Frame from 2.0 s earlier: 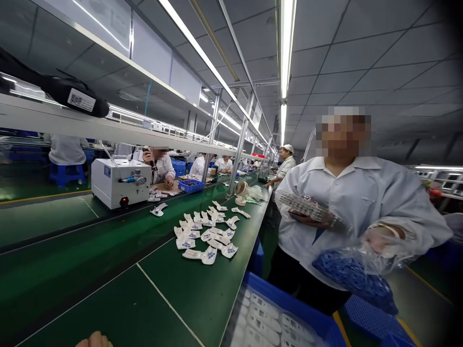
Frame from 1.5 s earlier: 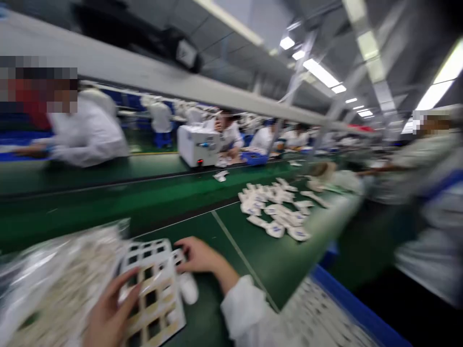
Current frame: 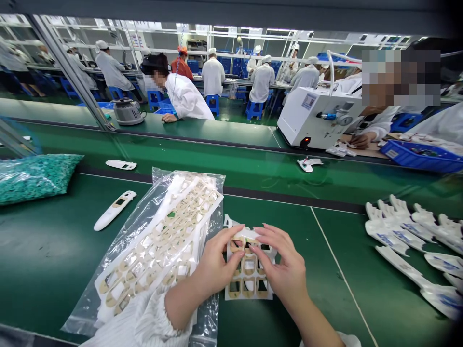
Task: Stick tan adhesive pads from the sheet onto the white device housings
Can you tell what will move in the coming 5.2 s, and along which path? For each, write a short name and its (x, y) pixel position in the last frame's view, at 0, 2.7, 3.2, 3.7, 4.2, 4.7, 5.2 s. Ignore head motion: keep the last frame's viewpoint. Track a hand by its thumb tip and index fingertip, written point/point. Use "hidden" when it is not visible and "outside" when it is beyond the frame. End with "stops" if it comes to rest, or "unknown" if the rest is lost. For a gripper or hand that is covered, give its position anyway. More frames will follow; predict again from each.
sheet of tan adhesive pads: (248, 268) (242, 265) (249, 284) (247, 286) stops
left hand: (242, 250)/(244, 227) (242, 252)/(247, 236) (237, 240)/(250, 245) stops

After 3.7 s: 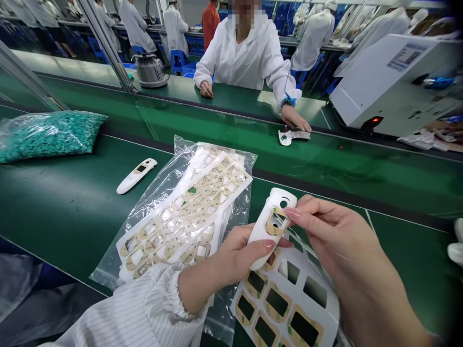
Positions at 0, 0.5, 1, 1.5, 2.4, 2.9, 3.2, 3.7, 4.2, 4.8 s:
sheet of tan adhesive pads: (288, 299) (286, 298) (285, 299) (286, 299) (282, 301) (281, 302) (286, 296) (284, 282) (284, 281) (285, 300)
tan adhesive pad: (278, 221) (275, 219) (273, 218) (273, 219) (272, 219) stops
left hand: (276, 238)/(291, 244) (275, 238)/(291, 245) (275, 239)/(291, 245) (275, 238)/(291, 244) (276, 238)/(290, 251) (276, 238)/(286, 253) (276, 238)/(289, 247) (272, 240)/(288, 230) (275, 244)/(290, 234) (273, 241)/(279, 253)
right hand: (288, 211)/(296, 219) (285, 209)/(293, 218) (283, 208)/(291, 216) (285, 208)/(293, 217) (282, 209)/(289, 215) (271, 207)/(292, 196) (290, 198)/(281, 198) (291, 214)/(286, 212) (287, 217)/(288, 216) (281, 217)/(286, 222)

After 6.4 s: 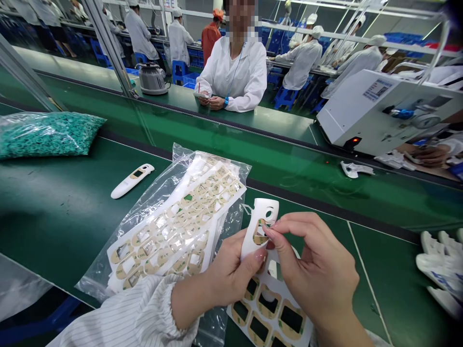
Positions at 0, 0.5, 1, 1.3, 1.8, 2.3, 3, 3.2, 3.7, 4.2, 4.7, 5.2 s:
white device housing: (258, 232) (251, 225) (246, 219) (254, 234) (255, 233) (256, 234) (256, 232) (255, 232) (256, 234) (261, 238) stops
sheet of tan adhesive pads: (270, 308) (268, 309) (267, 309) (265, 314) (257, 319) (256, 318) (255, 315) (255, 317) (263, 318) (261, 326) (262, 327) (265, 322)

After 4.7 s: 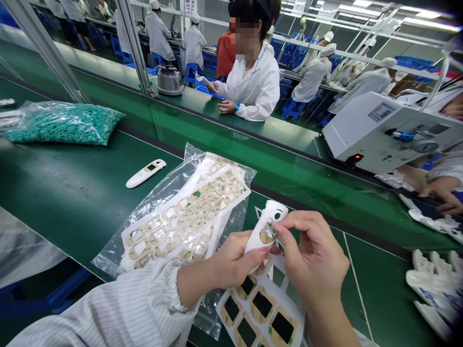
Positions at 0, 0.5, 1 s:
left hand: (268, 250)/(277, 262) (268, 249)/(280, 256) (269, 246)/(282, 253)
right hand: (278, 226)/(279, 227) (283, 220)/(295, 209) (272, 228)/(272, 207)

